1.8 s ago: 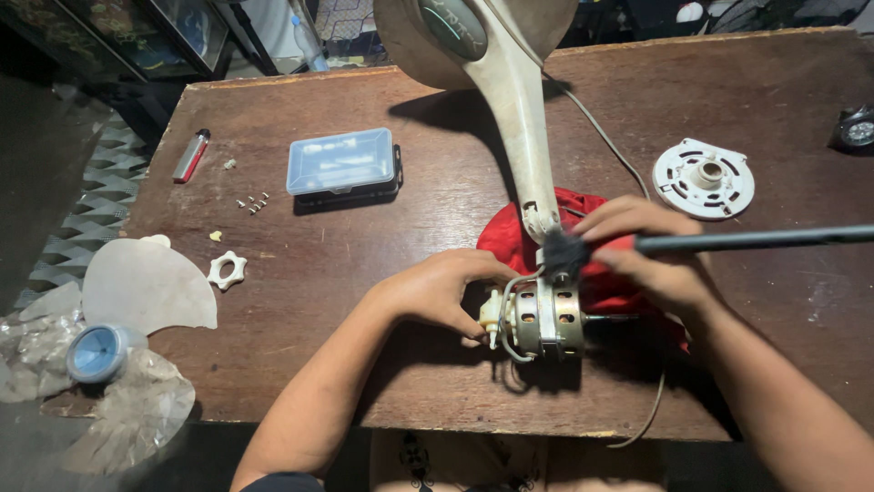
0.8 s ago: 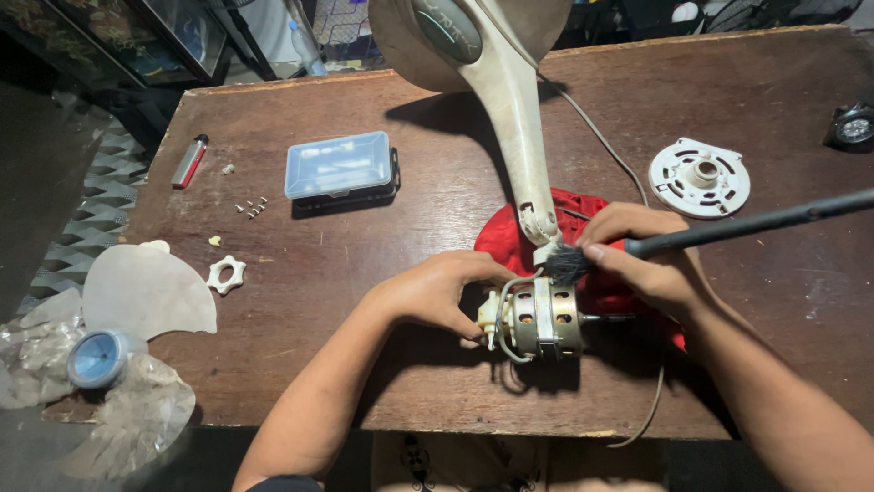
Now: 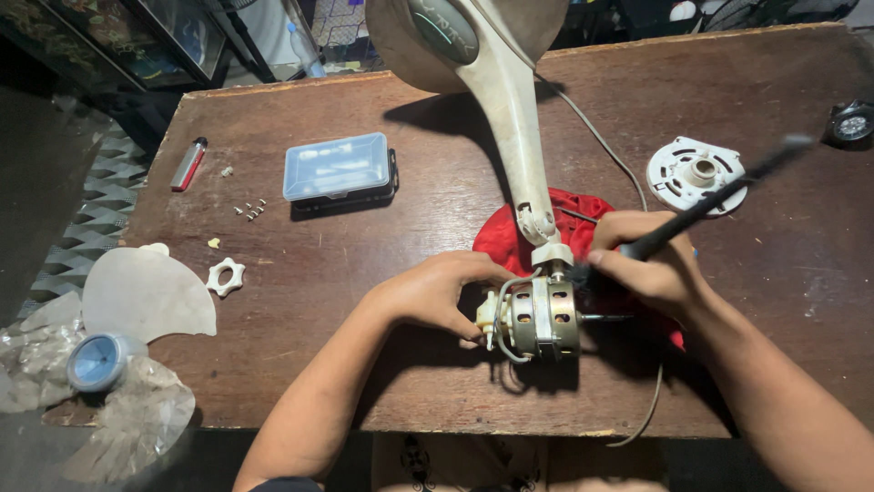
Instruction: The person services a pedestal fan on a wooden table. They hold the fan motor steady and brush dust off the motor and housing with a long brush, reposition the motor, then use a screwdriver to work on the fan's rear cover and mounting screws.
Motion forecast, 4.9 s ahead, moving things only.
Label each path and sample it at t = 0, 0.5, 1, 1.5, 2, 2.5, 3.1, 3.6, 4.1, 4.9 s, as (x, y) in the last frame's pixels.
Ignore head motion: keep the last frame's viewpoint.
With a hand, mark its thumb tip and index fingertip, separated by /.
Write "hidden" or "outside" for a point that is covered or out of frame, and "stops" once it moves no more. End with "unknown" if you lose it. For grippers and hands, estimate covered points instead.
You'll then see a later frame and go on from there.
long black brush with red collar: (690, 216) (715, 223) (715, 227) (669, 224) (663, 224) (664, 227) (678, 236) (716, 236) (661, 226) (700, 203)
right hand: (595, 258)/(599, 258) (596, 250)/(597, 251) (594, 255)/(592, 253) (591, 257)/(600, 255) (590, 257)/(601, 256) (597, 254)/(610, 255) (579, 266)/(585, 261) (600, 253)/(596, 249) (586, 265)/(596, 261) (607, 239)/(608, 239)

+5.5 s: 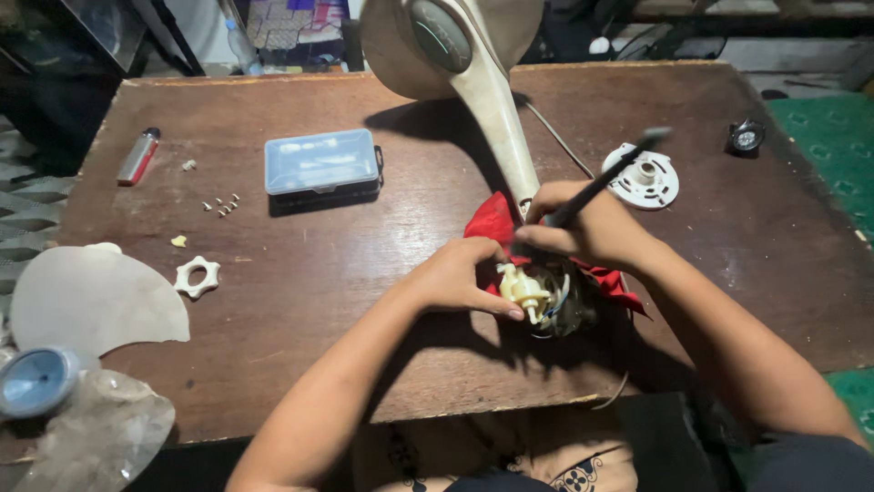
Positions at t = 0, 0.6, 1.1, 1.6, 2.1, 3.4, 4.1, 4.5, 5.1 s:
long black brush with red collar: (590, 194) (593, 174) (574, 187) (558, 193) (585, 188) (575, 189) (567, 188) (540, 175) (543, 180)
left hand: (512, 318)/(503, 267) (528, 308)/(510, 266) (526, 305)/(511, 262) (519, 312)/(505, 270) (511, 319)/(499, 273) stops
right hand: (530, 240)/(538, 228) (540, 235)/(547, 230) (533, 235)/(542, 227) (526, 244)/(537, 232) (527, 233)/(540, 232) (529, 234)/(540, 237) (520, 232)/(530, 231) (518, 232)/(517, 212) (528, 227)/(529, 218)

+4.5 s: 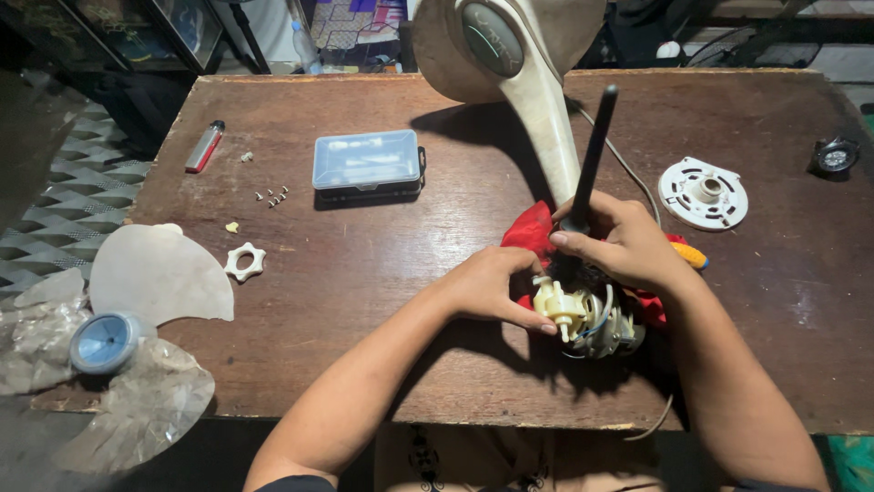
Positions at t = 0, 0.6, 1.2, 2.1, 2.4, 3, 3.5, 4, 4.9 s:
long black brush with red collar: (587, 184) (590, 190) (580, 196) (597, 189) (589, 189) (602, 189) (601, 192) (663, 173) (580, 197)
right hand: (559, 242)/(560, 222) (570, 238)/(572, 229) (566, 247)/(568, 236) (570, 235)/(571, 226) (566, 236)/(569, 228) (568, 233)/(568, 221) (562, 240)/(564, 228) (602, 208)/(610, 202) (568, 236)/(571, 227)

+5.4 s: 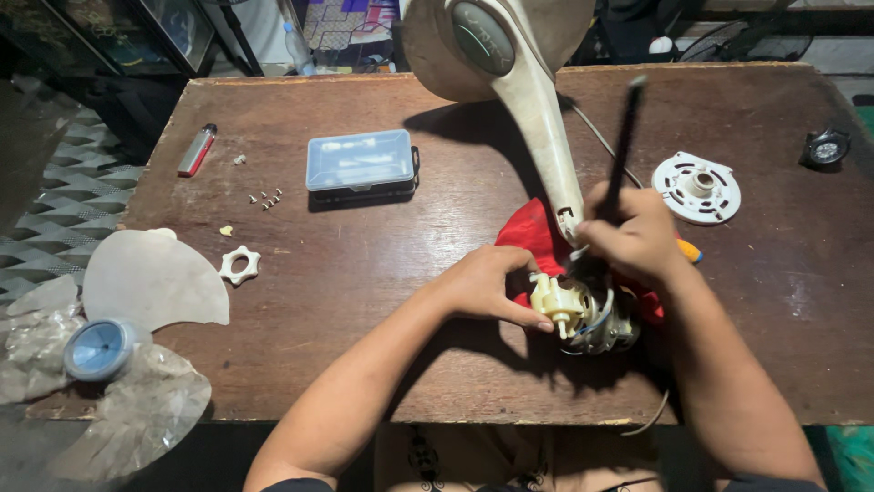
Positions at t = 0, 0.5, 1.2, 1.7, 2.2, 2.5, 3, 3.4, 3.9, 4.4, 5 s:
long black brush with red collar: (616, 178) (599, 193) (598, 193) (604, 190) (621, 175) (626, 170) (615, 171) (596, 176) (640, 248) (669, 232) (641, 230)
cream fan stand with exposed motor: (553, 159) (550, 157) (546, 160) (541, 162) (550, 159) (550, 154) (518, 160) (510, 163) (499, 159) (488, 165) (487, 164)
left hand: (542, 329)/(524, 285) (539, 328)/(522, 284) (533, 328)/(519, 283) (527, 332)/(526, 285) (515, 333)/(536, 281) (498, 329)/(536, 275) (546, 301)/(511, 264) (535, 262)/(527, 241) (523, 258)/(526, 245) (512, 266)/(516, 248) (510, 266)/(513, 251)
right hand: (586, 225)/(590, 224) (593, 216)/(598, 229) (595, 214)/(595, 229) (600, 207)/(588, 214) (615, 194)/(606, 205) (617, 190)/(606, 197) (603, 193)/(590, 202) (584, 202)/(571, 206) (618, 244)/(611, 230) (635, 247)/(620, 253) (604, 250)/(597, 260)

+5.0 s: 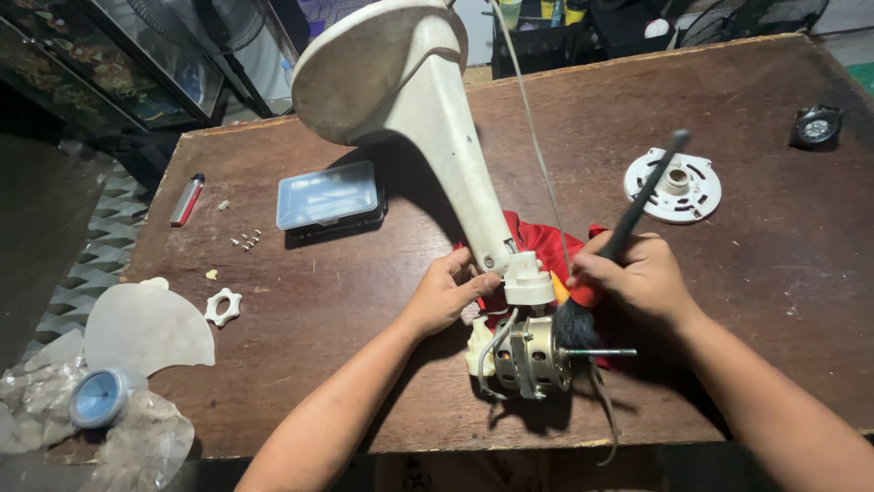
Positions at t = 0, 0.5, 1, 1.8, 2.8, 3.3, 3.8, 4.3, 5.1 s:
long black brush with red collar: (624, 232) (606, 247) (617, 236) (615, 236) (616, 236) (616, 237) (620, 236) (627, 234) (619, 245)
right hand: (587, 257)/(583, 267) (572, 271)/(571, 270) (589, 258)/(592, 270) (588, 259)/(588, 264) (584, 256)/(583, 267) (587, 255)/(587, 260) (582, 253)/(581, 262) (590, 253)/(595, 269) (583, 269)/(583, 276)

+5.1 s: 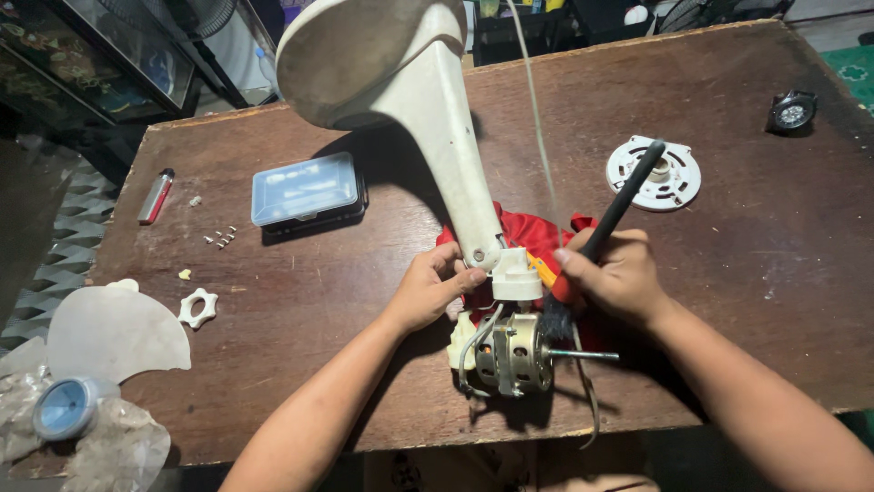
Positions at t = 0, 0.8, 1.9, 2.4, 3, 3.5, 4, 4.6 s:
long black brush with red collar: (602, 234) (600, 240) (573, 224) (566, 212) (571, 208) (608, 269) (603, 308) (618, 312)
cream fan stand with exposed motor: (456, 172) (455, 173) (475, 173) (463, 173) (418, 172) (391, 183) stops
left hand: (480, 275)/(483, 264) (478, 276)/(482, 263) (570, 410)/(536, 322) (510, 375)/(496, 303) (491, 373)/(435, 300) (456, 389)/(406, 310) (458, 394)/(409, 313) (458, 402)/(407, 316)
right hand: (567, 258)/(567, 265) (560, 271)/(561, 279) (540, 248)/(544, 257) (534, 236)/(539, 251) (539, 226)/(543, 239) (543, 286)/(536, 259) (535, 313)/(524, 289) (536, 304)/(531, 291)

